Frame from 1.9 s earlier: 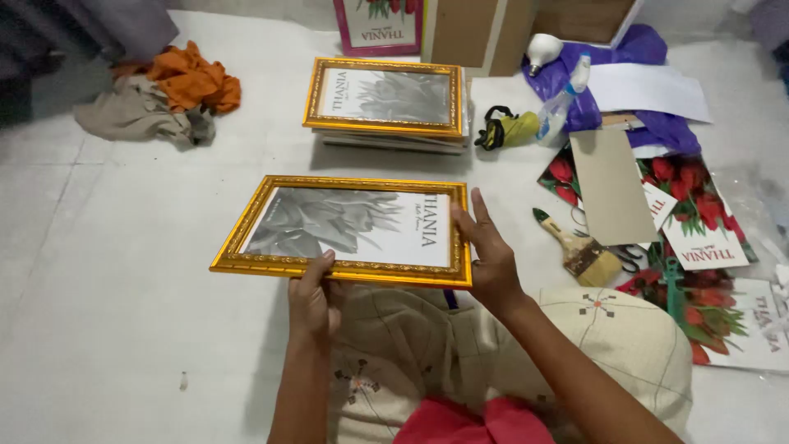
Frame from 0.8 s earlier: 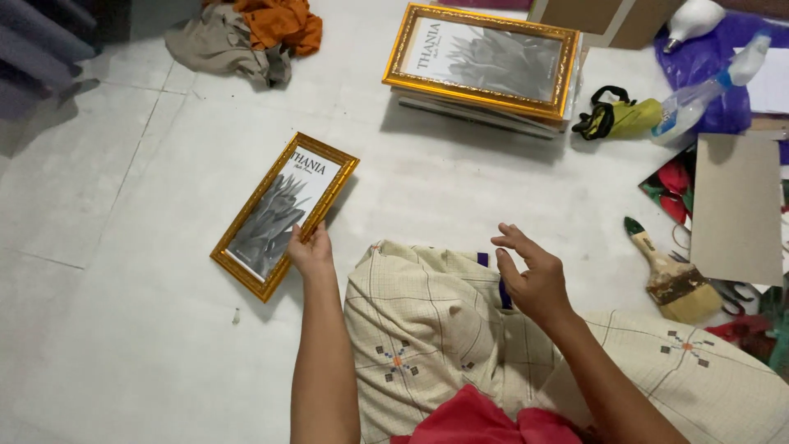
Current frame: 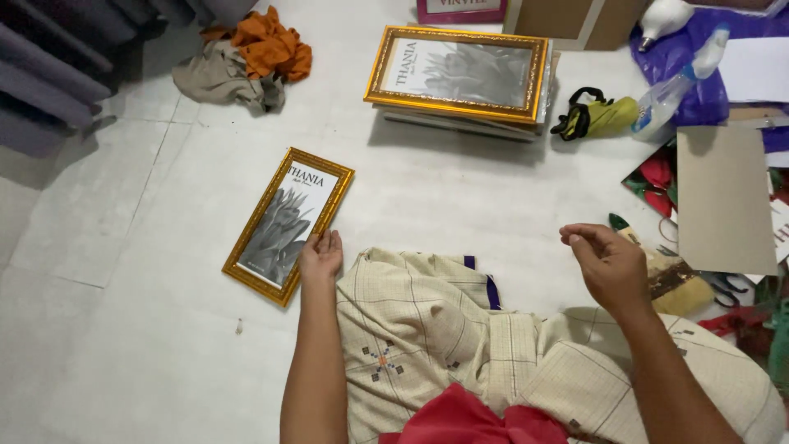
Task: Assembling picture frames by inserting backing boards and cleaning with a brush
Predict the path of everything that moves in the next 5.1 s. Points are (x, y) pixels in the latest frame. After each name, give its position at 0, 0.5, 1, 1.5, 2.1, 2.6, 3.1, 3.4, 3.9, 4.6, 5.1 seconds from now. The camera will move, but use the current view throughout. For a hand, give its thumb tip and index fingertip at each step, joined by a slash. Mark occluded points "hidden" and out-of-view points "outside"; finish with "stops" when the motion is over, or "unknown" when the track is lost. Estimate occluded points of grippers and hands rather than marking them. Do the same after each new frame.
gold picture frame with grey tulip print: (457, 74) (457, 74) (457, 74) (463, 72) (451, 78) (413, 74) (274, 136) (281, 148) (428, 184) (497, 181) (368, 211)
left hand: (313, 240)/(318, 236) (426, 146)/(431, 148) (479, 139)/(475, 148) (464, 102)/(466, 117) (454, 97)/(443, 114) (410, 111)/(389, 112) (281, 156)/(266, 167) (279, 162)/(260, 184) (374, 187)/(367, 191) (389, 202)/(386, 203) (288, 258)/(305, 290)
right hand: (576, 242)/(568, 233) (583, 250)/(578, 244) (564, 247)/(563, 243) (555, 253)/(557, 249) (546, 261)/(551, 257) (520, 282)/(536, 255) (490, 291)/(505, 245) (493, 285)/(506, 240) (465, 218)/(463, 213) (636, 189)/(638, 174) (463, 186)/(493, 149)

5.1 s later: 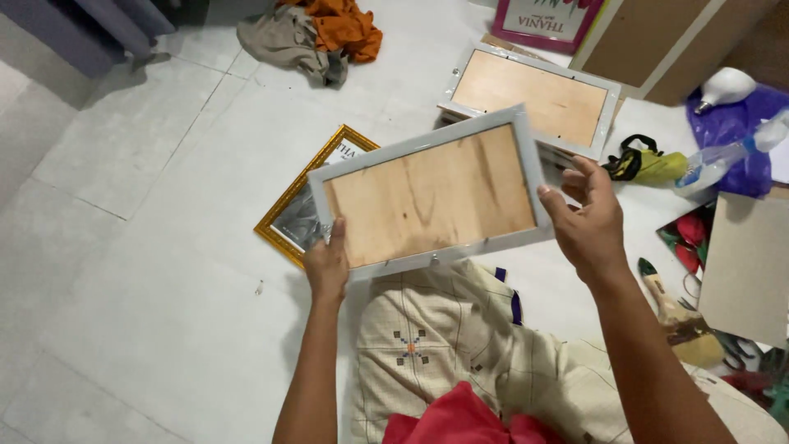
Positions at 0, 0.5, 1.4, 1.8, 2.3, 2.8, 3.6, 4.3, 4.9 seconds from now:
gold picture frame with grey tulip print: (429, 195) (323, 198) stops
gold picture frame with grey tulip print: (531, 97) (531, 97) (531, 97) (531, 97) (533, 92) (542, 102) (554, 190) (550, 209) (531, 210)
left hand: (339, 224)/(344, 258) (275, 235)/(288, 259) (308, 233)/(270, 254) (443, 138)/(423, 126) (452, 92)/(433, 94) (454, 111)/(442, 107) (452, 183)/(444, 188) (445, 198)/(445, 189) (417, 201)/(415, 194)
right hand: (539, 188)/(574, 160) (498, 211)/(501, 198) (546, 218)/(555, 213) (576, 161)/(587, 169) (590, 144)/(602, 148) (602, 158)/(610, 157) (652, 206)/(654, 222) (655, 229)/(650, 218) (640, 231)/(645, 210)

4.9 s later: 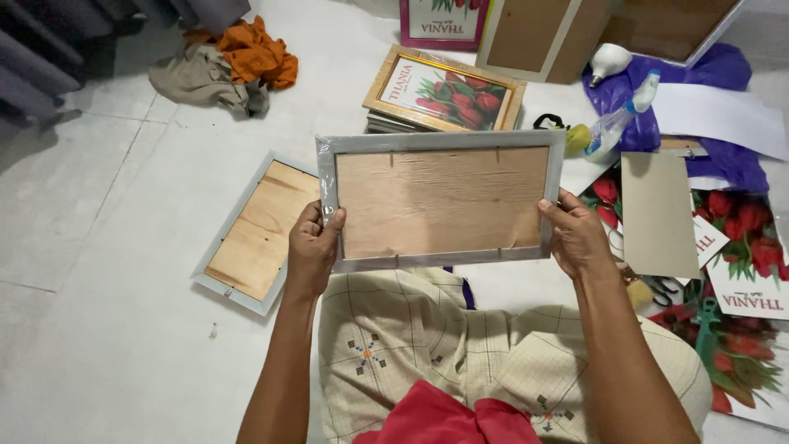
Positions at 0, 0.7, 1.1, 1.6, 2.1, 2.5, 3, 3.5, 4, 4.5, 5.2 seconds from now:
gold picture frame with grey tulip print: (441, 201) (468, 222) (431, 226) (345, 206) (237, 216) (253, 222) (260, 226) (264, 231) (268, 225) stops
left hand: (341, 211)/(339, 205) (407, 261)/(402, 247) (361, 278)/(352, 249) (255, 271)/(277, 272) (193, 284)/(207, 286) (208, 278)/(223, 280) (214, 277)/(221, 292) (229, 280)/(229, 300) (333, 213)/(314, 204) (429, 216)/(415, 202) (424, 207)/(398, 204)
right hand: (541, 203)/(544, 184) (565, 179)/(524, 204) (511, 216)/(510, 212) (404, 215)/(408, 202) (365, 236)/(361, 231) (422, 229)/(411, 221) (434, 221)/(424, 211) (467, 198)/(459, 193) (514, 157)/(513, 166) (515, 143)/(516, 154) (506, 126)/(499, 133)

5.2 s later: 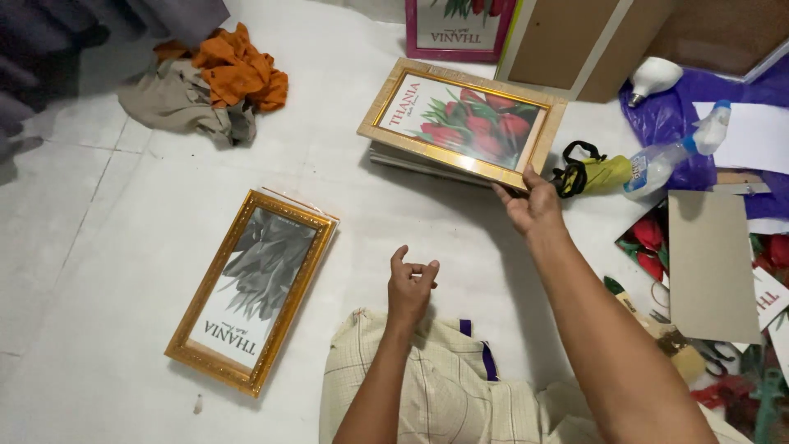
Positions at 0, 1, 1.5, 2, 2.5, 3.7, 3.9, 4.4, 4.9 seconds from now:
light wood picture frame with red tulip print: (462, 123) (512, 271) (523, 282) (528, 291) (533, 295) (524, 289) (525, 291) stops
left hand: (436, 265)/(405, 252) (409, 252)/(417, 277) (400, 276)/(418, 290) (383, 252)/(402, 243) (447, 285)/(426, 251) (439, 282)/(431, 276) stops
right hand: (532, 164)/(522, 169) (610, 295)/(605, 291) (677, 272)/(607, 277) (633, 298)/(646, 265) (614, 319)/(631, 277) (593, 310)/(594, 313) (597, 309)/(590, 309) (589, 310)/(586, 308) (585, 322)/(594, 314)

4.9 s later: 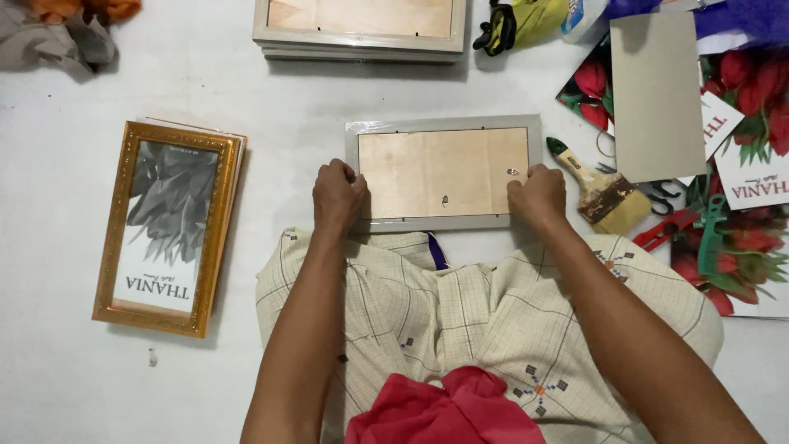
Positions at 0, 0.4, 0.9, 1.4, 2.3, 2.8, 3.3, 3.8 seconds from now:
plywood backing board: (443, 173) (444, 169) (445, 165) (444, 160) (446, 163) (471, 153) (628, 106) (575, 88)
left hand: (360, 180)/(352, 180) (358, 174)/(346, 169) (359, 173)/(346, 166) (360, 173)/(342, 156) (360, 172)/(345, 155) (356, 155)/(343, 154) (387, 169)/(361, 134) (403, 185)/(375, 139)
right hand: (516, 187)/(527, 178) (501, 178)/(516, 153) (502, 180)/(532, 153) (521, 171)/(526, 162) (526, 167)/(519, 173) (553, 141)/(570, 135) (701, 143)/(702, 153) (654, 121)/(657, 137)

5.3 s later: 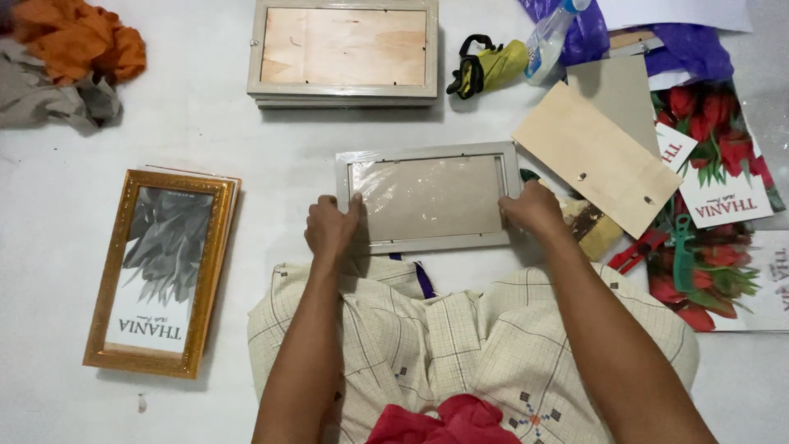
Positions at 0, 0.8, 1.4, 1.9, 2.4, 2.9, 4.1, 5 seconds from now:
light wood picture frame with red tulip print: (429, 197) (430, 208) (442, 158) (438, 114) (451, 172) (420, 188) (445, 195) (443, 190)
clear plastic wrap: (422, 197) (425, 207) (446, 157) (438, 114) (448, 169) (414, 188) (440, 193) (259, 223)
left hand: (358, 197)/(334, 203) (455, 262)/(442, 281) (452, 256)/(431, 257) (356, 187)/(368, 206) (373, 192)/(365, 209) (310, 170)/(308, 166) (398, 203)/(369, 171) (265, 205)/(269, 207)
right hand: (500, 204)/(522, 194) (465, 180)/(469, 157) (509, 152)/(508, 147) (490, 155)/(486, 152) (552, 127)/(545, 130) (524, 188)/(535, 191) (488, 214)/(515, 198) (500, 197)/(523, 189)

